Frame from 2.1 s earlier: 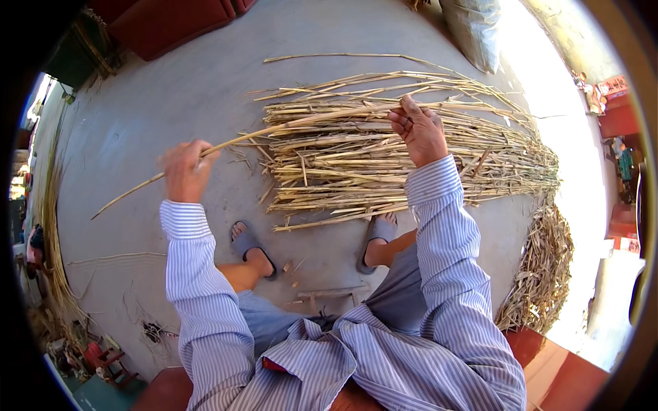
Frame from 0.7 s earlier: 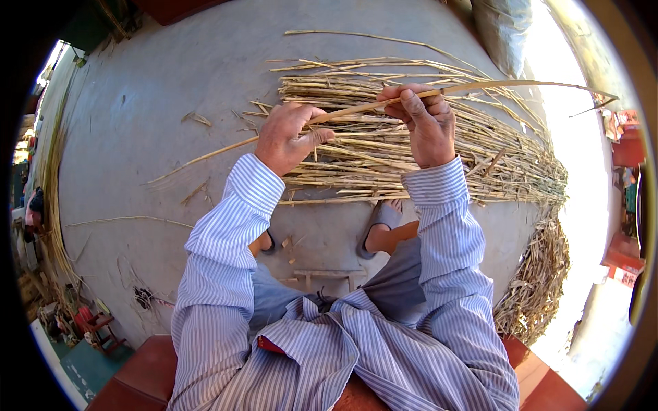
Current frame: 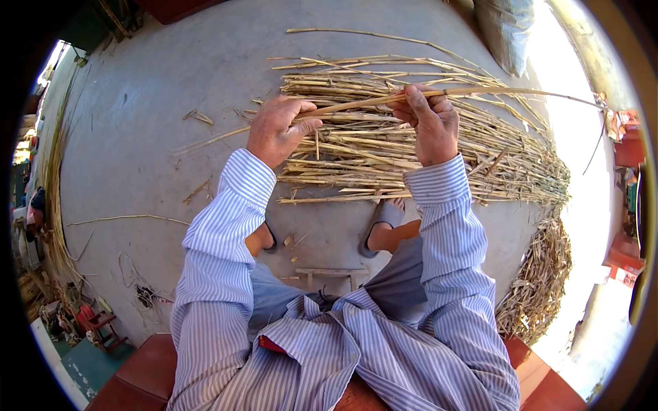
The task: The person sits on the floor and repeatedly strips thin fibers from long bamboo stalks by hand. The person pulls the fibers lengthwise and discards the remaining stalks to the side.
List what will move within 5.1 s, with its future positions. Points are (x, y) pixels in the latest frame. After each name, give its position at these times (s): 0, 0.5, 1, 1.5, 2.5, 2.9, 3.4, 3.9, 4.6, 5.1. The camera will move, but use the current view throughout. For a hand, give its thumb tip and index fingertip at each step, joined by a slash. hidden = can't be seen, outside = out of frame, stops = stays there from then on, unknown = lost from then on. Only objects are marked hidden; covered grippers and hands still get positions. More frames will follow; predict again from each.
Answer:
long dried stalk with thin tip: (355, 105) (362, 112) (359, 105) (369, 101) (356, 109) (369, 105) (358, 93) (345, 98) (357, 107) (333, 109)
left hand: (321, 123)/(309, 107) (305, 101)/(303, 103) (338, 118)/(333, 115) (263, 95)/(246, 86) (332, 120)/(327, 114) (276, 83)/(276, 89) (274, 118)/(266, 112) (327, 108)/(321, 100) (345, 112)/(342, 112) (275, 81)/(262, 73)
right hand: (415, 88)/(406, 88) (414, 93)/(407, 89) (401, 93)/(393, 89) (427, 86)/(420, 84) (423, 91)/(416, 86) (416, 92)/(408, 88) (431, 81)/(425, 81) (402, 78)/(396, 86) (398, 89)/(392, 95) (417, 88)/(409, 88)

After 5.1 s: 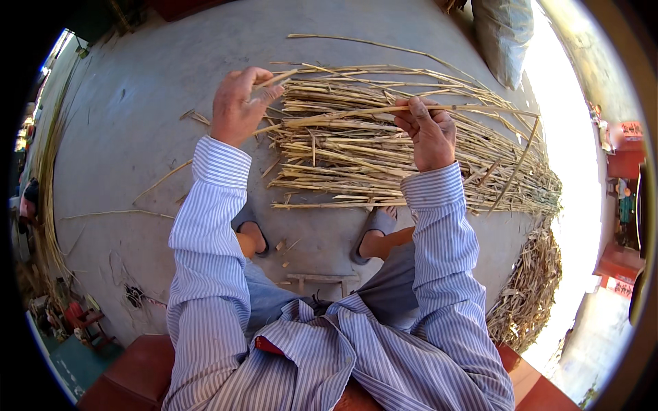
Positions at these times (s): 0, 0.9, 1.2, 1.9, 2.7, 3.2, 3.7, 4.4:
long dried stalk with thin tip: (334, 116) (333, 113) (326, 110) (324, 96) (317, 108) (301, 118) (300, 116) (260, 132)
left hand: (280, 85)/(268, 76) (326, 121)/(320, 112) (316, 107)/(310, 105) (276, 101)/(261, 99) (273, 122)/(265, 118) (353, 115)/(347, 114) (342, 113)/(337, 112) (345, 107)/(338, 107)
right hand: (417, 99)/(409, 99) (415, 92)/(406, 95) (413, 93)/(405, 97) (436, 93)/(426, 95) (440, 90)/(430, 91) (406, 95)/(397, 96) (404, 104)/(396, 104) (512, 125)/(504, 117)

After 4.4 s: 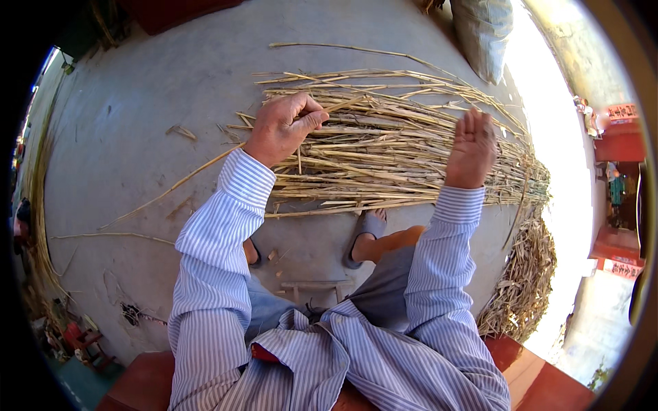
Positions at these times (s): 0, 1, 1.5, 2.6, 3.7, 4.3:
long dried stalk with thin tip: (242, 146) (236, 147) (202, 153) (268, 136) (249, 143) (253, 151)
left hand: (324, 115)/(317, 115) (266, 134)/(257, 132) (257, 130)/(248, 131) (283, 136)/(273, 133) (286, 137)/(279, 131) (245, 80)/(246, 83)
right hand: (492, 119)/(483, 112) (343, 96)/(339, 99) (321, 104)/(316, 112) (320, 120)/(318, 114) (380, 95)/(368, 101) (384, 102)/(360, 100)

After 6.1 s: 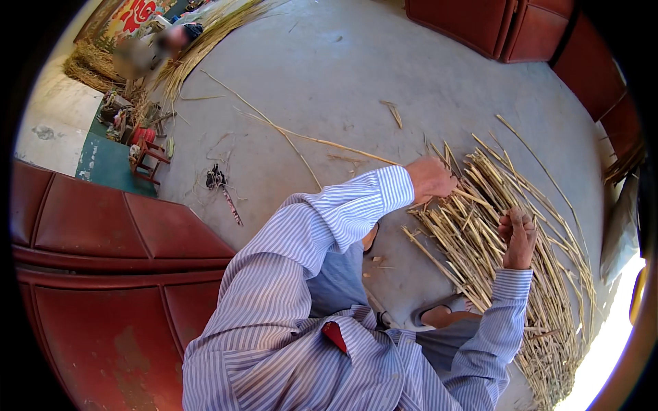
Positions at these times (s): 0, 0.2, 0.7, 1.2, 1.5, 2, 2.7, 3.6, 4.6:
long dried stalk with thin tip: (365, 154) (347, 144) (306, 127) (281, 145) (289, 155) (294, 151) (326, 110) (314, 126) (305, 127)
thin stripped stalk: (280, 130) (280, 130) (280, 130) (280, 130) (280, 130) (292, 137) (308, 100) (319, 119) (307, 126)
left hand: (431, 192)/(442, 183) (412, 188)/(418, 184) (353, 164)/(357, 158) (303, 179)/(304, 174) (318, 194)/(312, 193) (330, 203)/(323, 203) (337, 162)/(332, 163) (314, 218)/(314, 220) (303, 198)/(301, 203)
right hand: (517, 208)/(509, 214) (497, 213)/(492, 222) (465, 226)/(467, 230) (458, 236)/(461, 239) (454, 247)/(456, 251) (448, 254)/(450, 259) (451, 244)/(453, 246) (449, 240)/(452, 239) (434, 235)/(439, 236)

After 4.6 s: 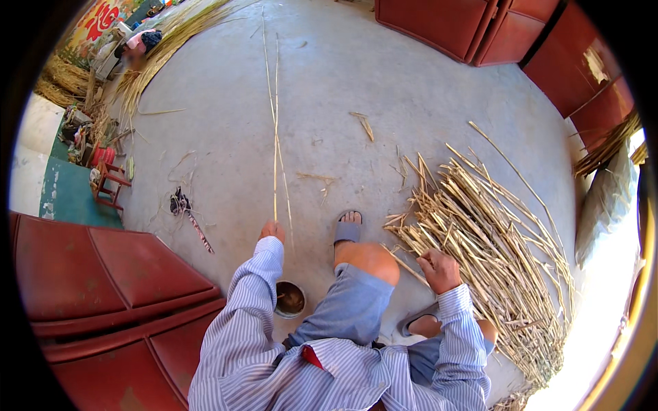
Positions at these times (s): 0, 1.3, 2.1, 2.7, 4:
long dried stalk with thin tip: (276, 144) (389, 148) stops
thin stripped stalk: (279, 144) (394, 143) stops
long dried stalk with husk: hidden hidden hidden (449, 298) (478, 251)
left hand: (278, 221)/(277, 225) (257, 273)/(259, 275) (281, 268)/(275, 261) (359, 144)/(358, 141) (473, 250)/(480, 241)
right hand: (423, 260)/(427, 260) (430, 285)/(432, 287) (405, 312)/(410, 309) (437, 276)/(435, 277) (490, 260)/(487, 259)

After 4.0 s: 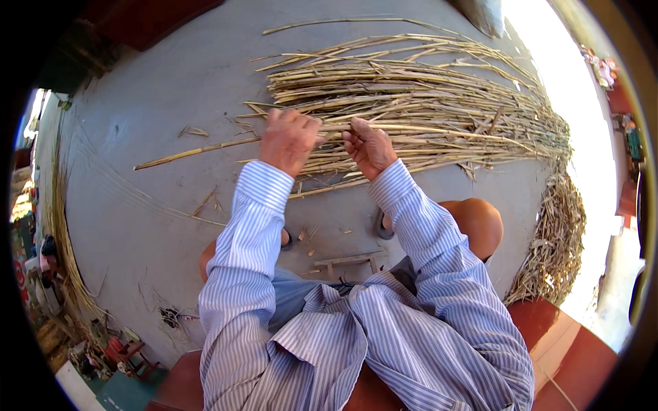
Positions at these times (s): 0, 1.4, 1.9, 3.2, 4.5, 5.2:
long dried stalk with husk: (334, 128) (345, 105) (334, 109) (319, 120) (315, 107) (302, 107)
left hand: (320, 136)/(317, 123) (288, 101)/(277, 93) (311, 115)/(303, 104) (289, 128)/(283, 125) (301, 115)/(292, 103) (275, 115)/(266, 103)
right hand: (361, 120)/(359, 121) (379, 99)/(372, 106) (365, 100)/(359, 107) (370, 108)/(361, 103) (357, 100)/(348, 104) (380, 97)/(370, 107)

